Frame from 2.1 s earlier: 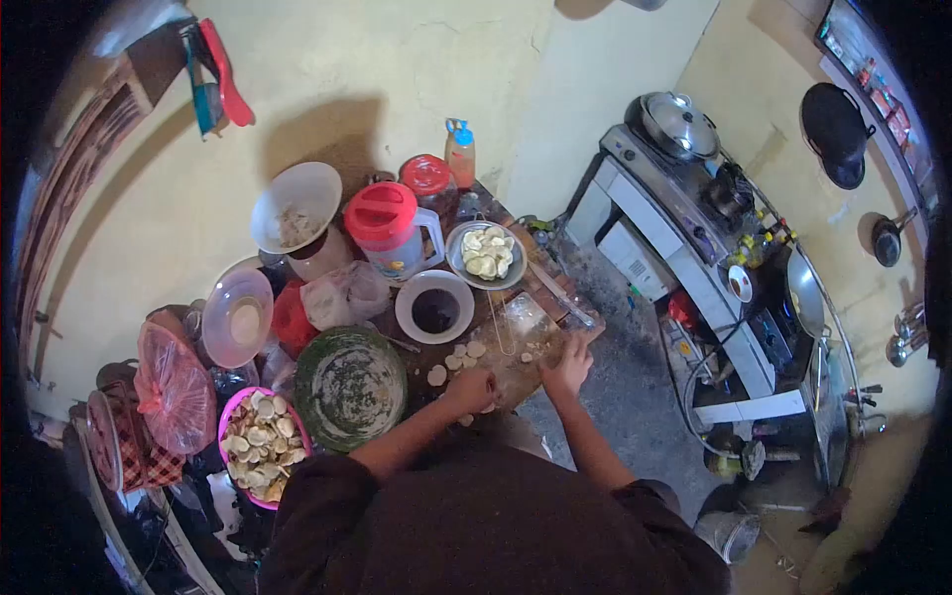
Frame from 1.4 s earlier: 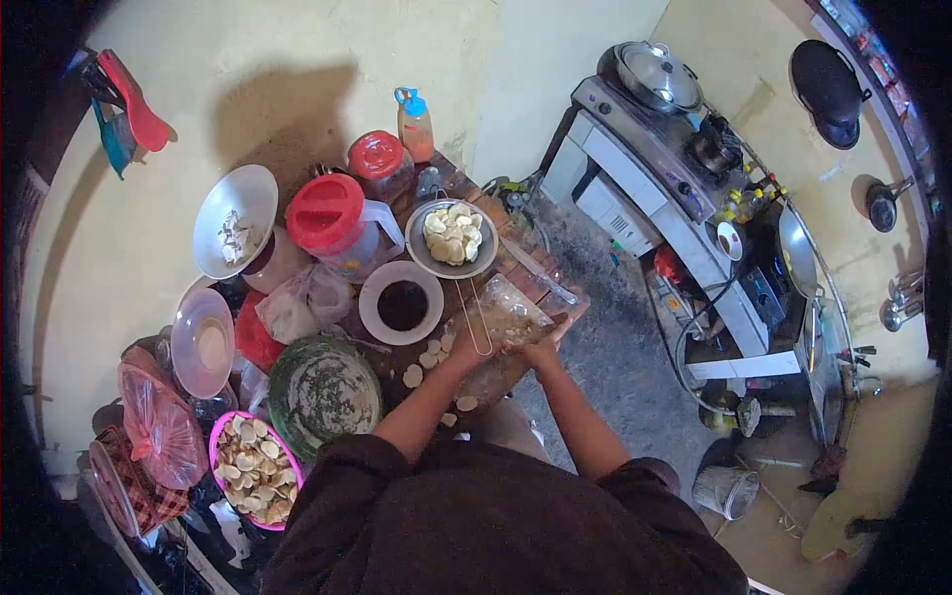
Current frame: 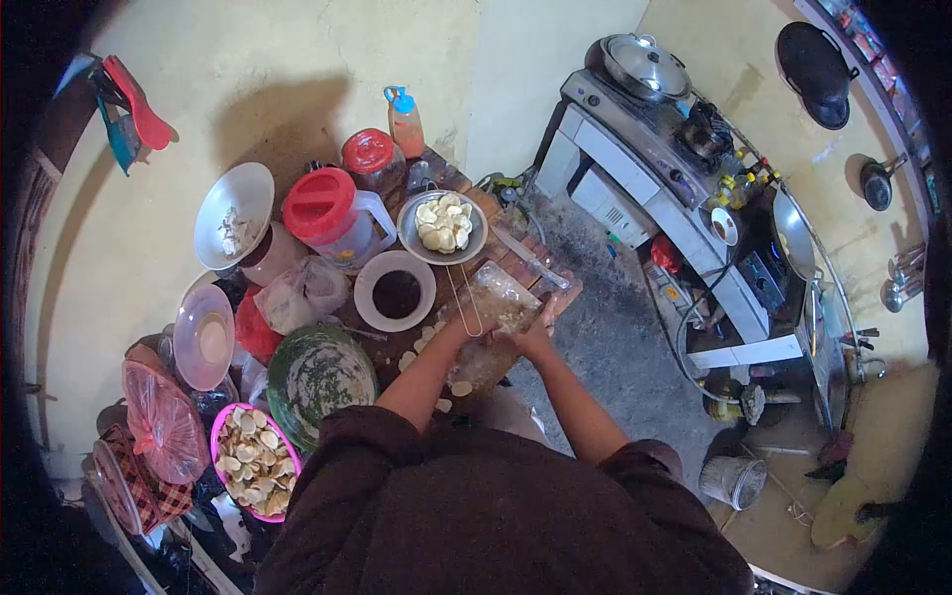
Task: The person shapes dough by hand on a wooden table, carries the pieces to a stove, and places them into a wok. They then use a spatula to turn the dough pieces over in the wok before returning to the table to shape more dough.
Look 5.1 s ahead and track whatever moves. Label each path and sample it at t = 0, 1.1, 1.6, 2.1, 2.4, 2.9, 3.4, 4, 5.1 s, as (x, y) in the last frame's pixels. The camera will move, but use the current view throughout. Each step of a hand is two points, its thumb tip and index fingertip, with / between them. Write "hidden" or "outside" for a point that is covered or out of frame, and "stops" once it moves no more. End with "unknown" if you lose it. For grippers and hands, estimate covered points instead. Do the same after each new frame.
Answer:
left hand: (501, 325)/(495, 319) (497, 335)/(508, 306) (498, 345)/(508, 315) (506, 336)/(515, 309) (500, 331)/(511, 308) (496, 332)/(501, 314) (499, 332)/(500, 321) (495, 336)/(488, 319) (495, 371)/(504, 340)
right hand: (496, 332)/(560, 298) (500, 334)/(556, 297) (503, 329)/(556, 297) (502, 329)/(557, 296) (501, 325)/(554, 295) (504, 330)/(549, 296) (505, 339)/(549, 296) (516, 324)/(548, 297) (518, 356)/(517, 336)

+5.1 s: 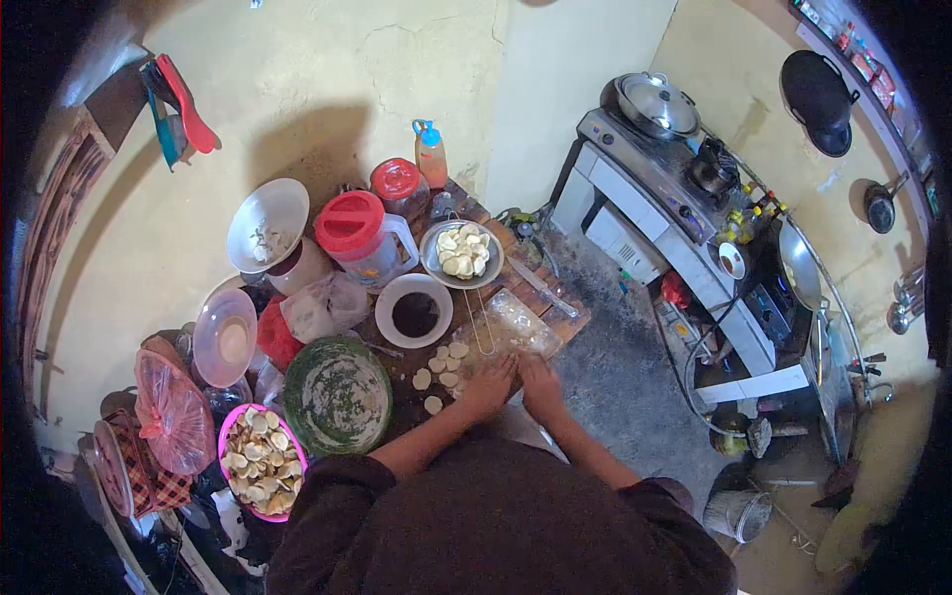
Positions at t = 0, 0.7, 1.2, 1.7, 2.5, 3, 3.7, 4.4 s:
left hand: (505, 390)/(514, 362) (502, 410)/(517, 375) (506, 411)/(516, 381) (503, 400)/(513, 370) (503, 386)/(508, 363) (509, 386)/(518, 356) (500, 419)/(517, 377) (500, 432)/(509, 386)
right hand: (527, 377)/(527, 359) (526, 385)/(523, 351) (525, 387)/(521, 354) (527, 389)/(521, 363) (526, 399)/(522, 368) (531, 397)/(526, 363) (532, 386)/(521, 356) (530, 386)/(522, 352)

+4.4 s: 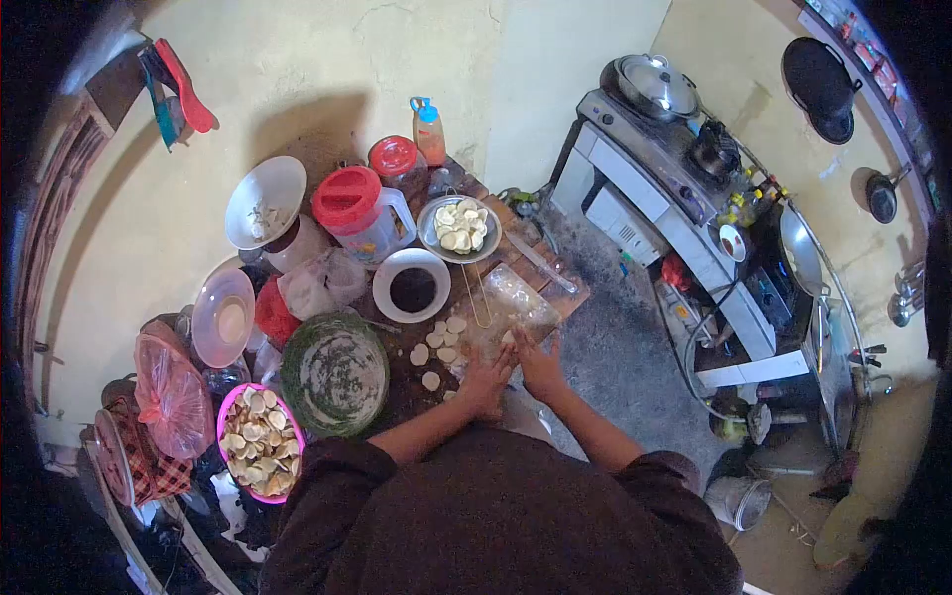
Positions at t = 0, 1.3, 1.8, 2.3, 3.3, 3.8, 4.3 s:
left hand: (498, 409)/(507, 361) (524, 338)/(521, 323) (516, 323)/(517, 310) (515, 332)/(518, 313) (509, 373)/(515, 325) (511, 382)/(513, 340) (509, 389)/(513, 347)
right hand: (528, 362)/(520, 327) (538, 392)/(546, 352) (547, 400)/(553, 367) (548, 405)/(553, 376) (534, 355)/(527, 319) (527, 342)/(522, 305) (522, 344)/(515, 308)

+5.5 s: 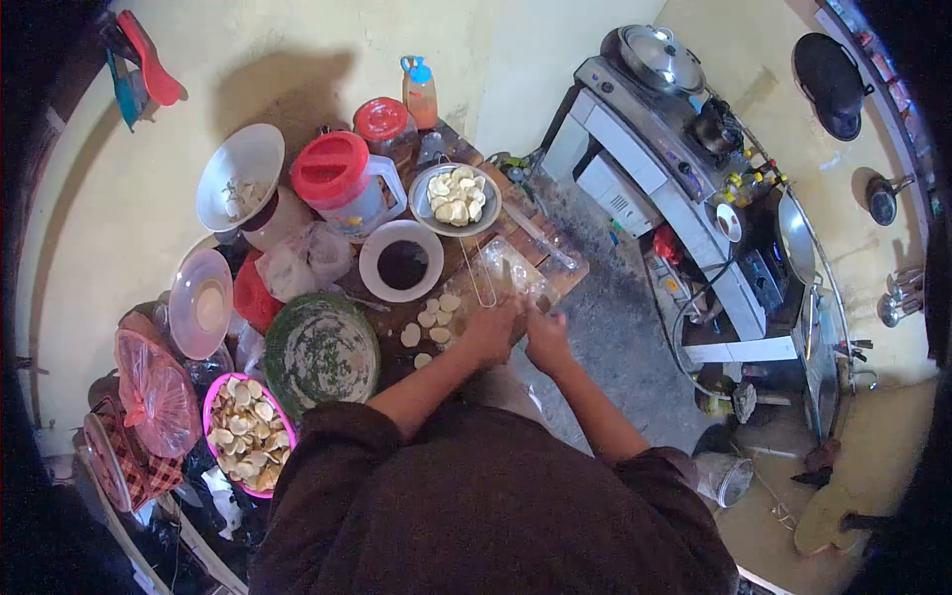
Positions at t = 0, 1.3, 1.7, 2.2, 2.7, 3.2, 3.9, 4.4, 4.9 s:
flat round dough piece: hidden (512, 306) (498, 269) stops
left hand: (506, 340)/(512, 299) (418, 394)/(419, 387) (404, 407)/(407, 403) (404, 418)/(407, 411) (404, 420)/(408, 414) (399, 426)/(401, 421) (486, 343)/(488, 324) (512, 362)/(516, 313) (518, 367)/(517, 321)
right hand: (535, 337)/(528, 297) (514, 298)/(517, 291) (501, 265)/(503, 256) (498, 296)/(495, 257) (500, 289)/(492, 254) (451, 309)/(450, 293) (501, 314)/(501, 306) (533, 333)/(519, 297) (535, 332)/(525, 299)

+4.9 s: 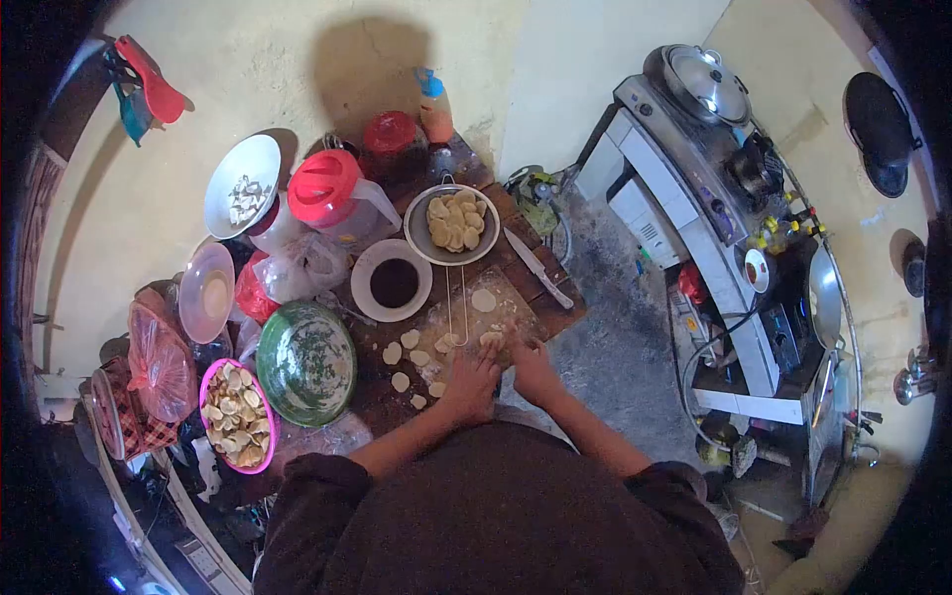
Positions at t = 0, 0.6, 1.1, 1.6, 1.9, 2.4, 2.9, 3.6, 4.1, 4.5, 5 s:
left hand: (489, 403)/(496, 357) (480, 403)/(489, 354) (482, 407)/(490, 356) (483, 415)/(490, 362) (475, 404)/(478, 367) (466, 397)/(473, 375) (461, 397)/(469, 377) (455, 386)/(461, 363) (464, 385)/(457, 359) (468, 376)/(471, 354) (483, 347)/(483, 331)
right hand: (513, 371)/(509, 336) (503, 376)/(495, 342) (503, 369)/(491, 336) (510, 384)/(495, 348) (491, 375)/(488, 339) (477, 376)/(478, 338) (486, 375)/(491, 333) (481, 381)/(483, 340) (485, 376)/(476, 340) (496, 370)/(494, 331) (543, 356)/(559, 322)

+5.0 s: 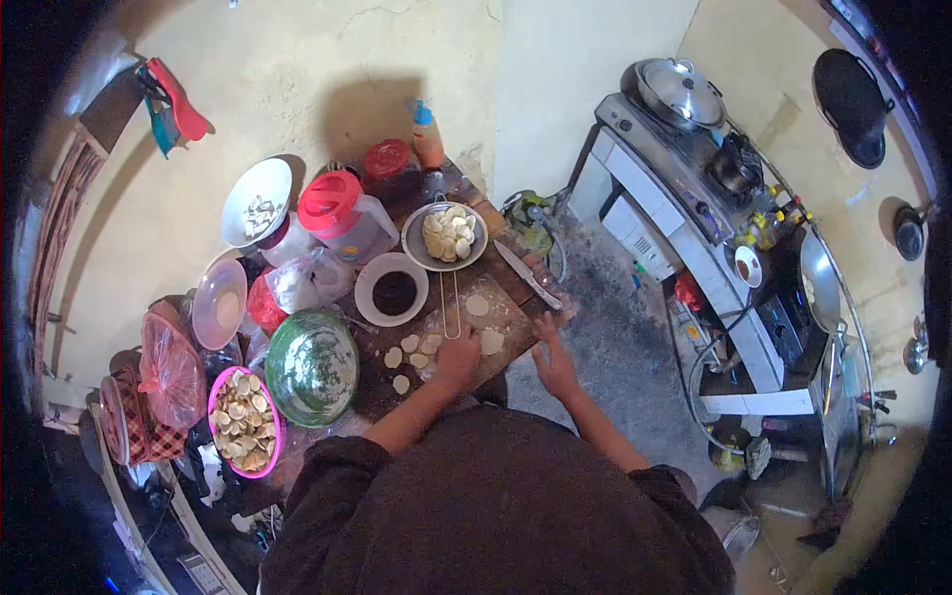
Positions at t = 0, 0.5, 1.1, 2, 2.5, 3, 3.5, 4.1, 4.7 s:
flat oval dough piece: (491, 342) (493, 342) (490, 341) (500, 331) (505, 348) stops
left hand: (477, 347)/(477, 332) (481, 340)/(474, 338) (477, 346)/(471, 336) (495, 334)/(491, 325) (498, 376)/(505, 361) (502, 393)/(511, 347) (500, 395)/(510, 345) (497, 399)/(503, 342) (510, 398)/(511, 342)
right hand: (533, 350)/(546, 317) (558, 356)/(574, 330) (555, 357)/(568, 332) (556, 354)/(569, 329) (552, 354)/(560, 332) (541, 358)/(543, 340) (542, 359)/(542, 343) (534, 364)/(534, 345) (529, 368)/(530, 346)

